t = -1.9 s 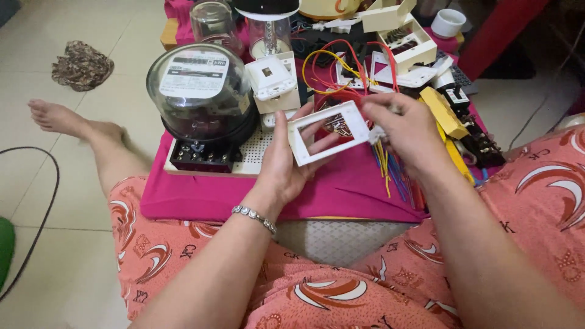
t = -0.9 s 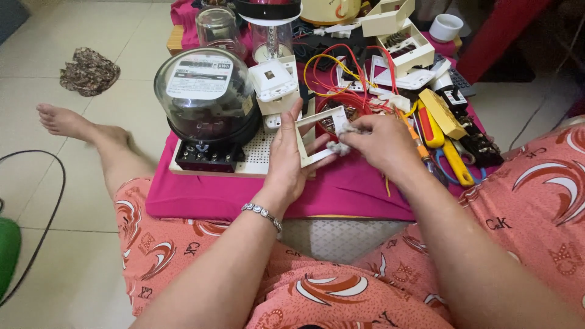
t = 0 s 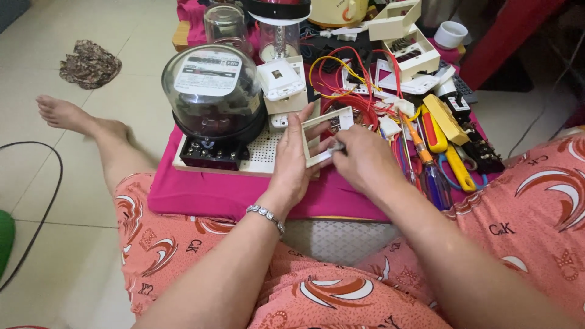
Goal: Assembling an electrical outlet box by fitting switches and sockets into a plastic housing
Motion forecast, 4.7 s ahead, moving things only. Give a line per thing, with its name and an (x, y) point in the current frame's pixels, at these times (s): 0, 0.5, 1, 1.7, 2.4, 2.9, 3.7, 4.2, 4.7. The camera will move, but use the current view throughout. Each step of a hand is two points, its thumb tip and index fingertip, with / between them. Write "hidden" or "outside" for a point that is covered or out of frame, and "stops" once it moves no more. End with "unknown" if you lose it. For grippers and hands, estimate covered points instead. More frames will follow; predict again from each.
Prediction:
small crumpled grey rag: (337, 145) (349, 140) (347, 143) (319, 155) (314, 138) (312, 151) (313, 150) (312, 162) (316, 159)
left hand: (288, 113)/(308, 103) (290, 112)/(312, 103) (289, 112)/(313, 104) (290, 117)/(313, 110) (280, 117)/(311, 116) (278, 118)/(311, 114) stops
right hand: (337, 156)/(337, 151) (348, 148)/(347, 136) (347, 151)/(347, 137) (316, 167)/(315, 149) (307, 141)/(303, 128) (305, 163)/(307, 149) (304, 161)/(307, 152) (307, 170)/(307, 160) (312, 170)/(315, 161)

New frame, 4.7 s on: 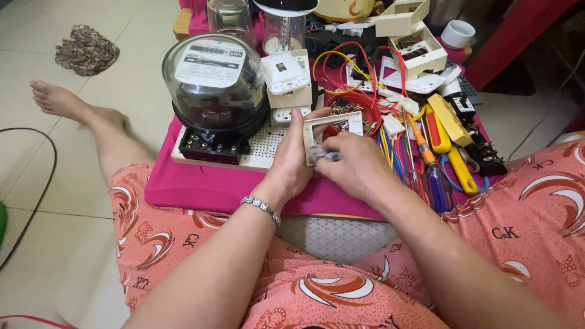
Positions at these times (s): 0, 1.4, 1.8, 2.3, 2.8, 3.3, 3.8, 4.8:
white rectangular faceplate frame: (334, 137) (330, 140) (346, 127) (351, 131) (350, 132) (358, 139) (359, 142) (351, 146)
small crumpled grey rag: (323, 154) (340, 117) (350, 121) (344, 120) (345, 122) (393, 109) (396, 113) (371, 124)
left hand: (290, 109)/(324, 106) (296, 109)/(327, 107) (327, 131)/(325, 109) (325, 136)/(326, 118) (328, 138)/(334, 117) (340, 146)/(352, 127) (342, 145)/(349, 134) (344, 145)/(345, 136)
right hand: (317, 166)/(321, 156) (333, 126)/(344, 121) (339, 120)/(349, 116) (337, 124)/(346, 121) (336, 128)/(345, 125) (403, 103)/(404, 93) (390, 119)/(392, 114) (361, 129)/(367, 127)

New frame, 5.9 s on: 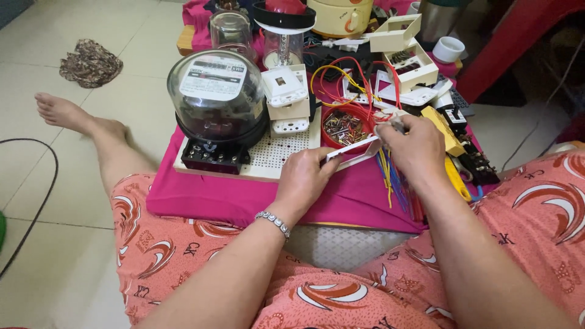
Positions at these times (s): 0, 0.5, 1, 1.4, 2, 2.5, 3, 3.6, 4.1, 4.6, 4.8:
white rectangular faceplate frame: (354, 153) (366, 135) (351, 121) (343, 127) (336, 129) (343, 157) (344, 162) (365, 166) (364, 148) (346, 150) (354, 145)
small crumpled grey rag: (391, 124) (410, 114) (404, 112) (389, 115) (346, 144) (341, 132) (344, 138) (359, 130) (378, 117) (351, 126) (380, 113)
left hand: (336, 160)/(339, 162) (346, 146)/(344, 139) (300, 117)/(321, 126) (311, 130)/(315, 121) (298, 121)/(309, 111) (312, 120)/(342, 129) (312, 129)/(345, 136) (329, 122)/(362, 143) (357, 144)/(363, 137) (344, 147)/(351, 141) (342, 148)/(346, 138)
right hand: (381, 133)/(388, 135) (402, 111)/(406, 106) (394, 109)/(396, 102) (385, 117)/(386, 106) (342, 152)/(335, 140) (335, 138)/(335, 126) (335, 147)/(333, 135) (348, 135)/(349, 123) (373, 120)/(368, 110) (348, 129)/(342, 119) (373, 115)/(369, 109)

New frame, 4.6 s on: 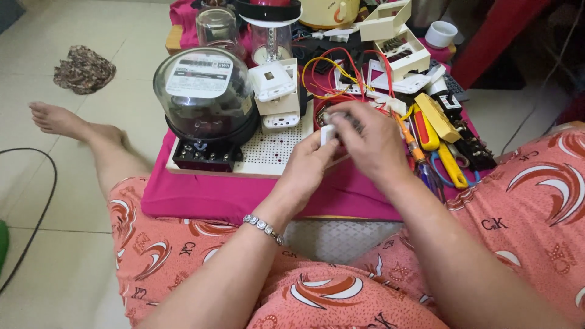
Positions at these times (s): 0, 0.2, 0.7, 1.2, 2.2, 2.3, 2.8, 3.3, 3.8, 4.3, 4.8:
white rectangular faceplate frame: (338, 144) (346, 140) (347, 155) (344, 180) (336, 163) (338, 162) (338, 161) (334, 159) (336, 162) (328, 159) (322, 154)
small crumpled grey rag: (341, 120) (371, 106) (363, 109) (341, 126) (353, 122) (349, 121) (346, 119) (339, 122) (342, 116) (351, 124) (346, 135)
left hand: (335, 142)/(343, 135) (334, 143)/(339, 133) (331, 133)/(351, 140) (348, 155)/(362, 160) (316, 126)/(334, 139) (320, 127)/(337, 139) (315, 128)/(335, 137) (309, 127)/(333, 132) (319, 129)/(341, 137) (304, 127)/(326, 133) (294, 125)/(314, 128)
right hand: (338, 124)/(331, 114) (363, 108)/(360, 102) (360, 111)/(351, 106) (334, 129)/(324, 123) (343, 125)/(343, 118) (344, 122)/(341, 116) (337, 121)/(335, 112) (328, 128)/(325, 113) (342, 121)/(335, 111) (345, 130)/(343, 118) (338, 144)/(337, 128)

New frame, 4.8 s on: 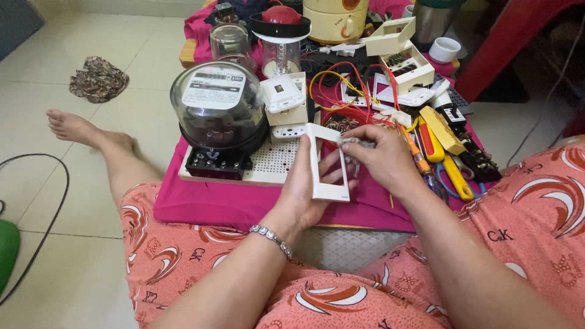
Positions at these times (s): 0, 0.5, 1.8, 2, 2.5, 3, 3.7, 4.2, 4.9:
white rectangular faceplate frame: (327, 163) (333, 161) (314, 149) (338, 169) (340, 168) (337, 167) (320, 157) (304, 149) (325, 108)
small crumpled grey rag: (351, 144) (355, 133) (323, 157) (335, 139) (338, 136) (345, 136) (342, 140) (338, 181) (350, 153)
left hand: (301, 134)/(320, 138) (303, 131)/(325, 137) (282, 127)/(305, 130) (313, 135)/(340, 145) (312, 136)/(346, 148) (316, 138)/(332, 146) (295, 134)/(306, 140) (277, 125)/(295, 126) (289, 130)/(297, 129)
right hand: (343, 153)/(342, 138) (348, 141)/(345, 122) (319, 165)/(311, 149) (327, 148)/(322, 131) (331, 143)/(330, 127) (335, 144)/(338, 128) (333, 149)/(343, 136) (323, 168)/(326, 179) (341, 134)/(340, 136)

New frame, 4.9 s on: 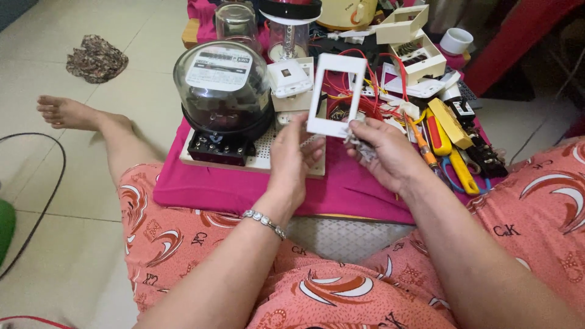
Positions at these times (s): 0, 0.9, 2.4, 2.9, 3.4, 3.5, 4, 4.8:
white rectangular faceplate frame: (336, 95) (296, 65) (301, 72) stops
small crumpled grey rag: (360, 143) (321, 76) (423, 78) (420, 83) (444, 87) (450, 88) (432, 139) (341, 125)
cream plastic outlet box: (419, 60) (419, 60) (418, 49) (422, 54) (447, 54) (445, 56) (371, 127) (341, 143)
left hand: (299, 116)/(307, 116) (317, 115)/(313, 94) (356, 149)/(356, 141) (355, 150)/(356, 144) (357, 151)/(360, 145) (359, 150)/(360, 141) (363, 160)/(329, 104) (358, 174)/(329, 120)
right hand: (352, 123)/(350, 125) (327, 63)/(319, 43) (424, 65)/(441, 47) (421, 66)/(434, 54) (458, 61)/(462, 65) (468, 58)/(465, 69) (411, 124)/(410, 121) (335, 126)/(336, 109)

